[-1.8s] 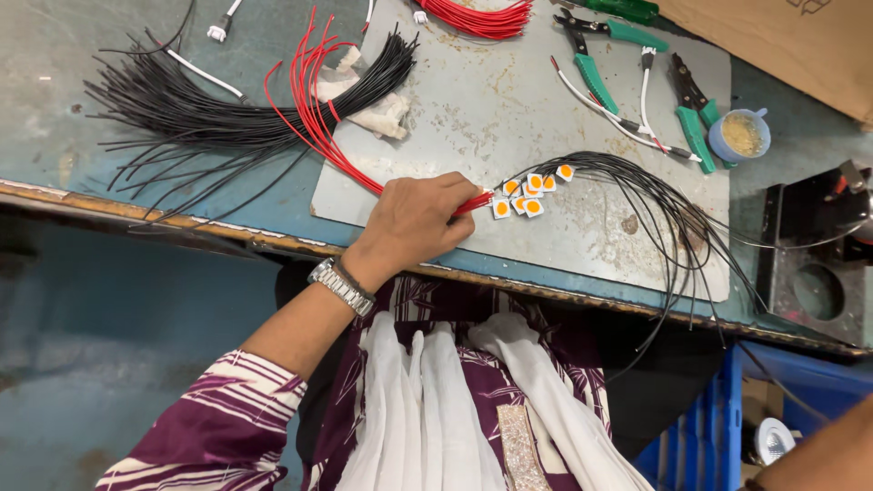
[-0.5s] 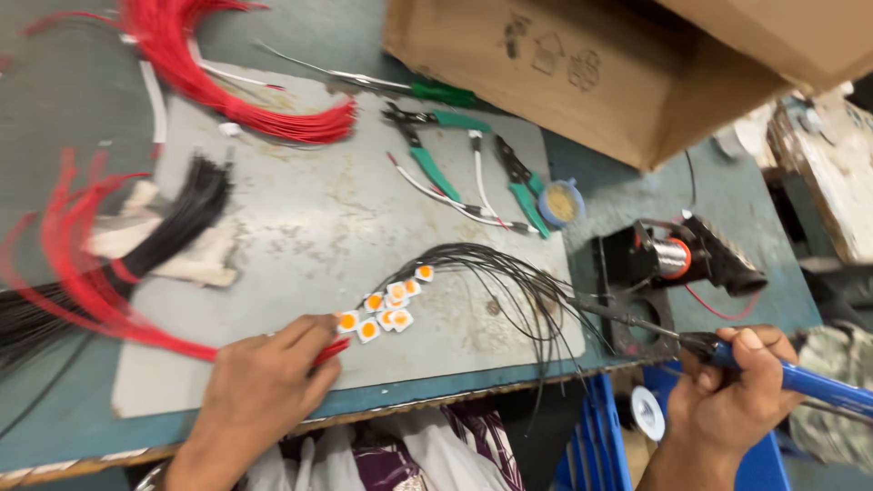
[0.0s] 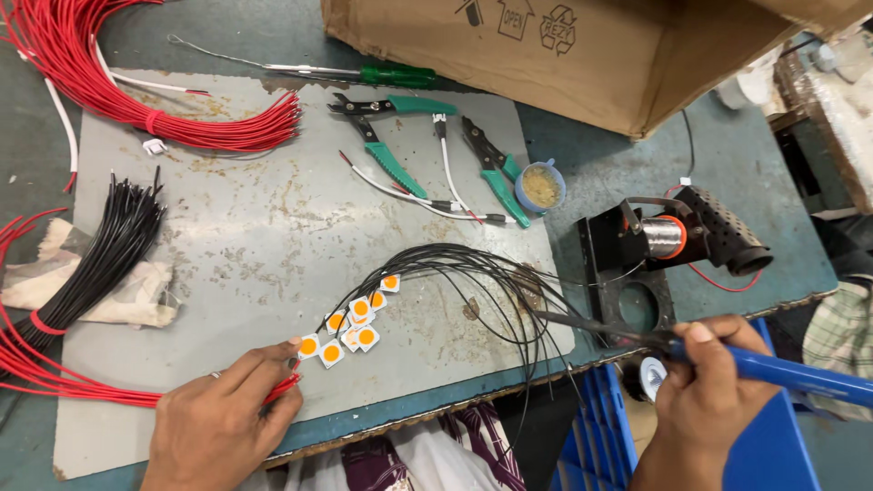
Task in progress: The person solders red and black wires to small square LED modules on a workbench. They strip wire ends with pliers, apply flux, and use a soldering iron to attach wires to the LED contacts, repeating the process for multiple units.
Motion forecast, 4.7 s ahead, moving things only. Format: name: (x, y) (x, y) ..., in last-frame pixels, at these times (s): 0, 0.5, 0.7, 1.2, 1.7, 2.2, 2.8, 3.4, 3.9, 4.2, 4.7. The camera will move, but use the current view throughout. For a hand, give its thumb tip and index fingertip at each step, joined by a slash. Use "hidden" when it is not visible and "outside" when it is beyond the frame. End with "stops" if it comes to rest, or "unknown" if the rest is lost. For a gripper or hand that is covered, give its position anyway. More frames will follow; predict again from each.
blue-handled soldering iron: (709, 355) (659, 351) (691, 380) (661, 368) (684, 352) (549, 349) (536, 335) (547, 324) (546, 326) (494, 317) (631, 342)
right hand: (701, 330)/(687, 342) (632, 326)/(630, 337) (669, 361)/(665, 365) (641, 341)/(648, 350) (692, 377)/(682, 347) (520, 344)/(534, 332) (511, 344)/(525, 321) (510, 318)/(533, 304) (508, 326)/(528, 312) (464, 323)/(481, 306) (625, 362)/(640, 322)

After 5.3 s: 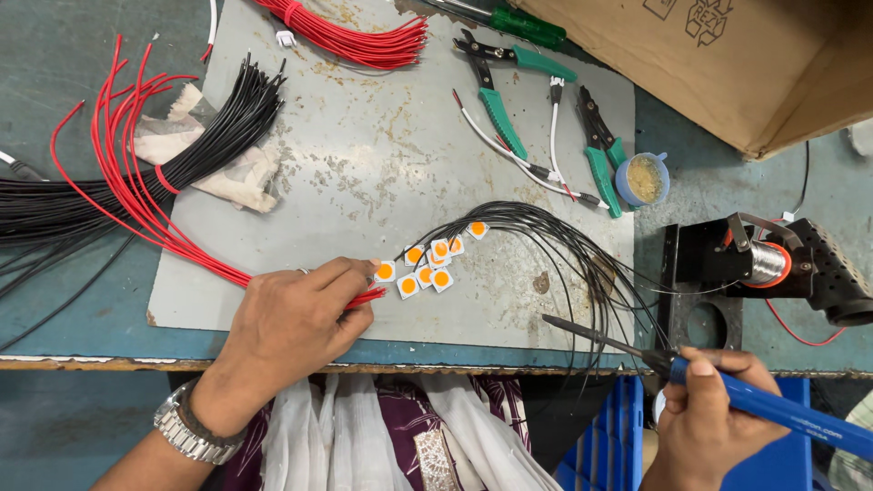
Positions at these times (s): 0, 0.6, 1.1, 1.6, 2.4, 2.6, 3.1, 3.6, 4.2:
blue-handled soldering iron: (707, 378) (699, 372) (698, 368) (699, 351) (714, 339) (712, 334) (576, 319) (530, 306) (531, 312)
right hand: (702, 359)/(694, 366) (690, 349)/(688, 360) (691, 345)/(688, 352) (688, 332)/(679, 334) (747, 325)/(723, 337) (747, 327)/(718, 330) (564, 308)/(563, 301) (499, 293)/(500, 276) (496, 298)/(496, 285)

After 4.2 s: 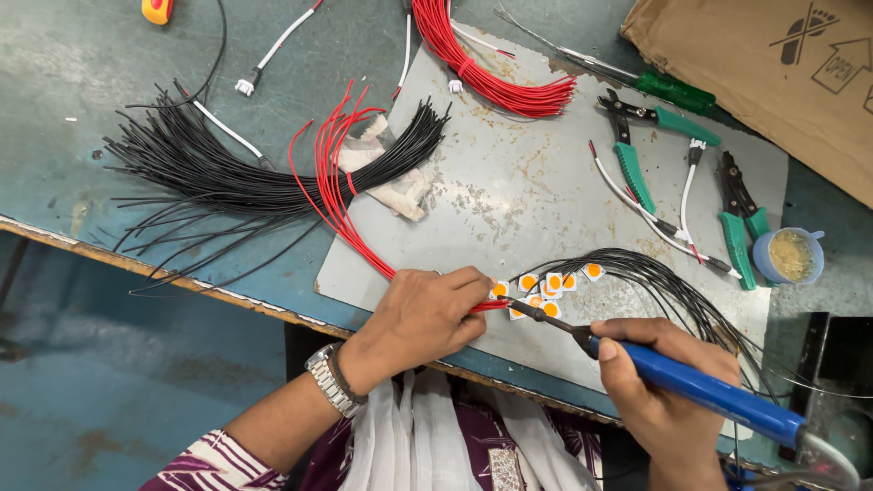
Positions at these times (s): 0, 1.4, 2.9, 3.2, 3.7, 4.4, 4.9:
blue-handled soldering iron: (641, 361) (625, 319) (539, 306) (540, 308) (690, 388) (621, 395) (614, 389)
square LED module with wire: (499, 289) (497, 275) stops
square LED module with wire: (517, 311) (517, 311) (496, 309) stops
left hand: (480, 314)/(485, 291) (475, 303)/(473, 284) (473, 329)/(468, 315) (472, 330)/(466, 318) (473, 331)/(469, 317) stops
right hand: (606, 340)/(607, 327) (588, 324)/(601, 298) (501, 322)/(521, 295) (503, 322)/(521, 295) (683, 402)/(700, 370) (596, 370)/(596, 355) (587, 367)/(586, 353)

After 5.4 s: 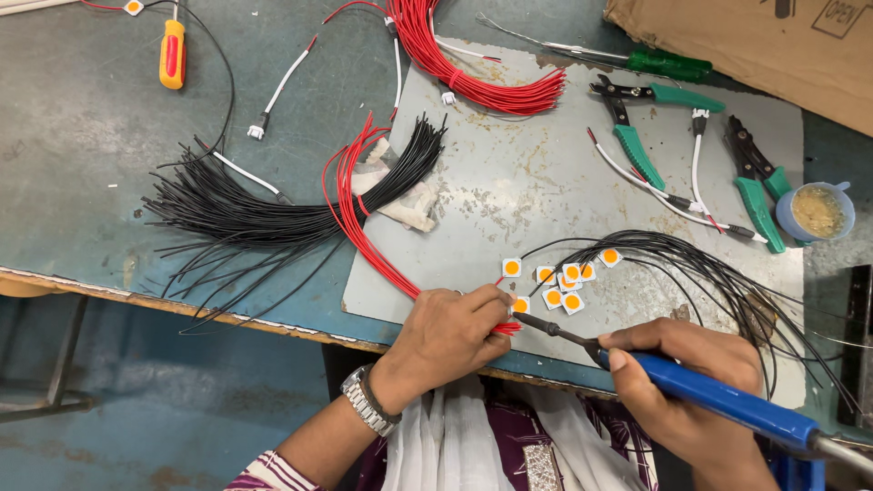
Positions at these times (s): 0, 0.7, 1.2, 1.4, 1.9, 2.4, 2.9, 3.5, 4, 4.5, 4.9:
blue-handled soldering iron: (644, 368) (652, 367) (655, 366) (649, 360) (664, 362) (646, 358) (669, 362) (638, 288) (556, 285) (573, 285) (575, 294)
small loose bunch of red wires: (357, 235) (356, 234) (357, 235) (358, 237) (359, 239) (360, 237) (360, 239) (343, 236) (328, 250) (338, 257) (342, 249)
square LED module with wire: (520, 306) (520, 306) (521, 305) (522, 305) (523, 306) (523, 305) (523, 306) (537, 265) (495, 257) (514, 280) (514, 280)
square LED module with wire: (554, 297) (554, 297) (554, 297) (554, 297) (554, 297) (554, 297) (554, 297) (554, 297) (516, 301) (518, 305) (522, 310)
left hand: (504, 333)/(498, 317) (504, 334)/(499, 314) (506, 338)/(505, 311) (507, 338)/(505, 309) (507, 333)/(501, 315) (507, 334)/(502, 314) (508, 333)/(501, 316) (487, 293)/(477, 285) (475, 283)/(468, 271) (495, 318)/(497, 299) (496, 324)/(497, 308)
right hand: (616, 350)/(615, 337) (620, 346)/(622, 334) (629, 346)/(628, 330) (619, 342)/(619, 330) (634, 338)/(632, 326) (617, 341)/(616, 329) (638, 339)/(639, 327) (605, 295)/(612, 274) (532, 310)/(536, 288) (529, 315)/(560, 282) (530, 324)/(559, 292)

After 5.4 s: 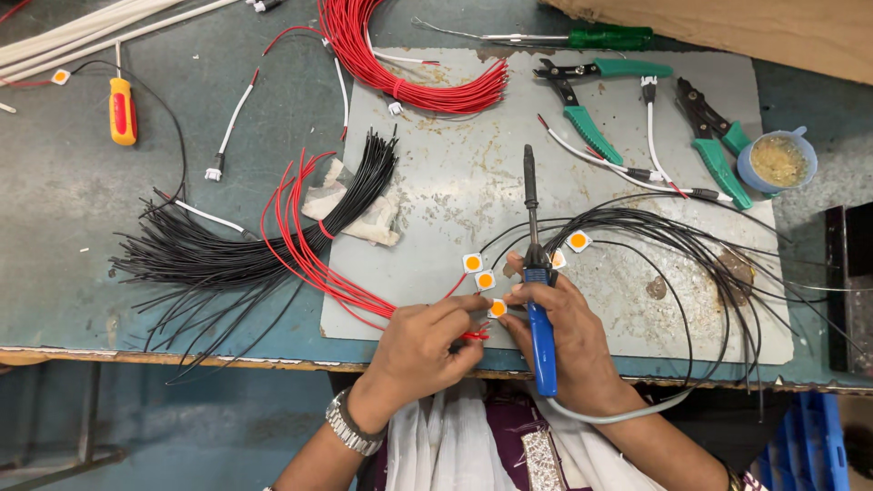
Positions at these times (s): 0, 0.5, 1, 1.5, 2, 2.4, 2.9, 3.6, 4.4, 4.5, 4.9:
blue-handled soldering iron: (537, 292) (600, 315) (678, 374) (628, 358) (633, 358) (628, 353) (634, 351) (603, 276) (530, 279) (540, 276) (545, 274)
small loose bunch of red wires: (311, 267) (311, 268) (309, 266) (316, 268) (317, 269) (320, 269) (319, 268) (322, 276) (295, 304) (300, 299) (322, 284)
square LED module with wire: (498, 308) (497, 309) (499, 307) (502, 305) (505, 304) (506, 303) (508, 302) (503, 289) stops
left hand: (475, 340)/(466, 328) (478, 338)/(474, 321) (482, 334)/(473, 323) (483, 334)/(481, 316) (485, 332)/(484, 315) (486, 333)/(487, 311) (487, 332)/(487, 312) (480, 320)/(477, 305) (443, 291)/(442, 276) (455, 299)/(456, 281) (473, 335)/(473, 320)
right hand: (507, 322)/(518, 289) (580, 325)/(582, 291) (645, 357)/(642, 334) (595, 342)/(593, 325) (595, 341)/(594, 325) (593, 338)/(589, 322) (601, 336)/(597, 318) (569, 292)/(577, 263) (508, 311)/(513, 282) (512, 308)/(520, 277) (515, 307)/(529, 272)

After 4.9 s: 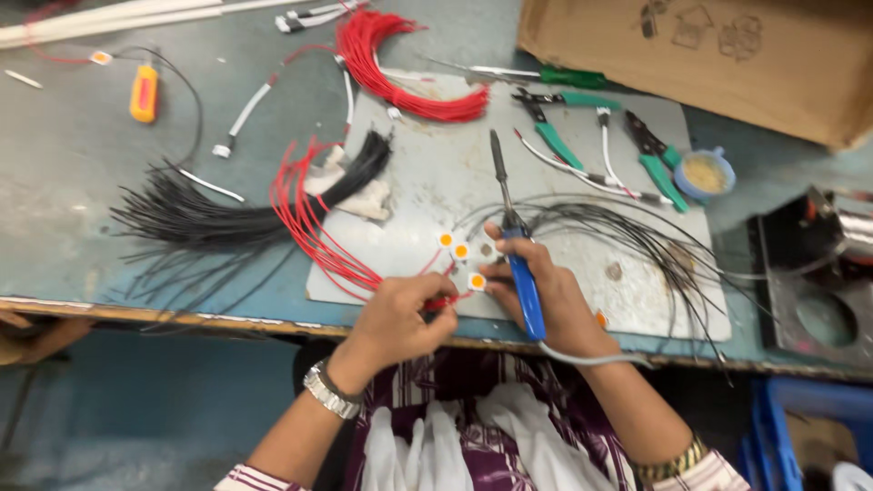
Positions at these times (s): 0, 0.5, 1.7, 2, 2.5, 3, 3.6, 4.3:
blue-handled soldering iron: (517, 251) (510, 254) (683, 198) (744, 303) (671, 353) (641, 293) (602, 215) (686, 294)
small loose bunch of red wires: (314, 245) (321, 244) (383, 279) (382, 278) (376, 276) (337, 241) (352, 258) (353, 267)
left hand: (450, 307)/(450, 294) (454, 318)/(452, 305) (561, 343)/(575, 321) (559, 344)/(568, 322) (562, 331)/(564, 311) (439, 220)/(425, 211) (461, 301)/(461, 285) (479, 323)/(470, 295)
right hand: (490, 285)/(503, 246) (487, 291)/(495, 252) (671, 250)/(699, 194) (643, 321)/(720, 303) (605, 359)/(668, 347) unknown

